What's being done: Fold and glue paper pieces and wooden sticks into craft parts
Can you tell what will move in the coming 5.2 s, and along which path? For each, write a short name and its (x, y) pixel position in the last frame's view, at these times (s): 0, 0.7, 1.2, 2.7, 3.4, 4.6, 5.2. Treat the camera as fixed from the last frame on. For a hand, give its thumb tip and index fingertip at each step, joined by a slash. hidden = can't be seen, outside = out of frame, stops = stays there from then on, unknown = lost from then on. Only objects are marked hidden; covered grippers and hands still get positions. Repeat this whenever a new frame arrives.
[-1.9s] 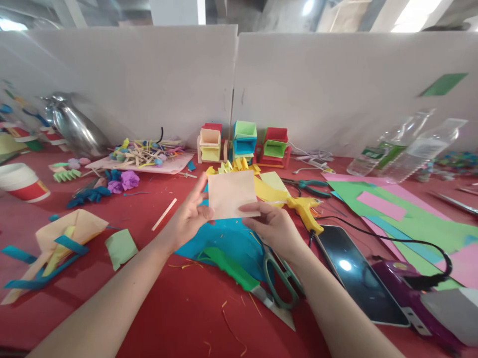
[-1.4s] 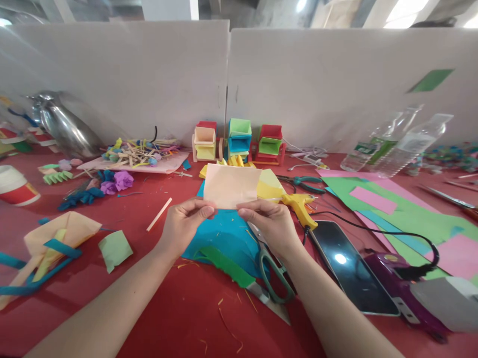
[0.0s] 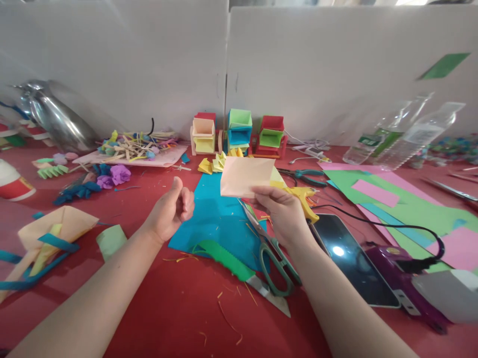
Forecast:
peach paper sheet: (246, 177) (235, 184) (234, 184) (228, 191) (216, 204) (218, 208) (219, 207)
left hand: (185, 179)/(186, 204) (207, 196)/(205, 208) (200, 193)/(193, 210) (194, 190)/(200, 188) (209, 221)/(207, 226) (209, 222)/(210, 228) (213, 225)/(215, 229)
right hand: (255, 193)/(254, 188) (247, 198)/(244, 194) (246, 197)/(244, 194) (242, 204)/(237, 199) (230, 219)/(224, 215) (229, 221)/(227, 225) (228, 223)/(229, 227)

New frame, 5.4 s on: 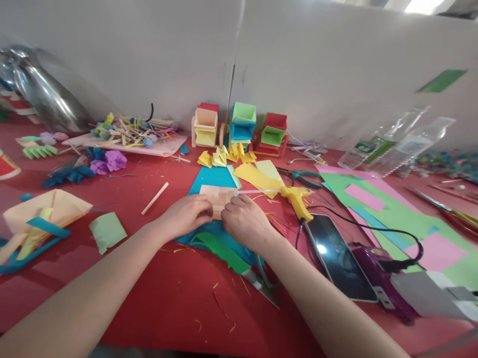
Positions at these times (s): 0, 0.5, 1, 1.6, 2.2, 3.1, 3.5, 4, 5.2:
left hand: (210, 217)/(210, 220) (205, 213)/(203, 219) (202, 212)/(200, 219) (205, 216)/(200, 220) (210, 219)/(208, 222) (205, 219)/(203, 223) (205, 221)/(200, 223) (197, 215)/(200, 215) (198, 215)/(192, 218)

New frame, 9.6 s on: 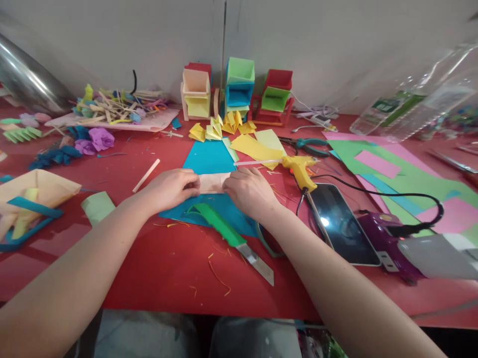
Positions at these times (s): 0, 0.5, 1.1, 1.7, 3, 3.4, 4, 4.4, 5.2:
right hand: (226, 187)/(227, 191) (225, 190)/(228, 193) (227, 186)/(230, 190) (231, 184)/(234, 184) (230, 186)/(233, 189) (229, 187)/(232, 189) stops

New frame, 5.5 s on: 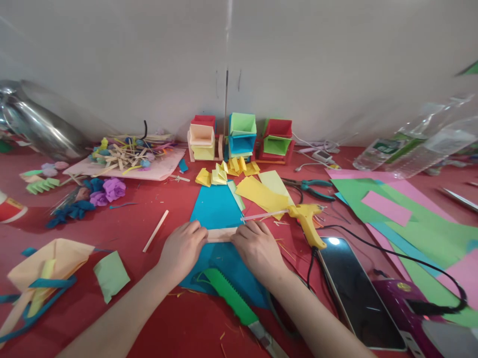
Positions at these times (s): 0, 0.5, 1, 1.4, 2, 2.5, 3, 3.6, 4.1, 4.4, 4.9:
left hand: (207, 237)/(204, 243) (207, 241)/(205, 248) (206, 241)/(204, 248) (206, 242)/(204, 247) (206, 236)/(203, 243) (205, 235)/(203, 244) (208, 253)/(198, 259) (207, 239)/(205, 246) (207, 239)/(205, 244) (207, 237)/(204, 243) (206, 233)/(204, 240)

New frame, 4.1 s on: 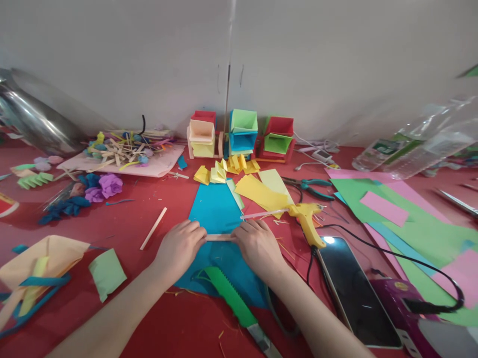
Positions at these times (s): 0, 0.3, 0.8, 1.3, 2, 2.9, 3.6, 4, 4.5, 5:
peach paper sheet: (219, 238) (219, 237) (218, 235) (223, 240) (241, 259) (247, 243) (226, 241) (227, 245) (243, 274) (231, 246)
left hand: (206, 237)/(204, 243) (207, 235)/(204, 241) (205, 231)/(203, 238) (216, 238)/(213, 241) (243, 254)/(246, 264) (237, 247)/(240, 253) (209, 223)/(212, 221) (222, 230)/(222, 238) (230, 238)/(232, 242) (225, 231)/(229, 229)
right hand: (233, 235)/(235, 240) (233, 233)/(237, 236) (233, 236)/(235, 239) (238, 237)/(235, 241) (256, 231)/(255, 241) (264, 222)/(260, 236) (244, 243)/(245, 253) (232, 250)/(229, 257) (237, 252)/(231, 262) (226, 254)/(229, 264)

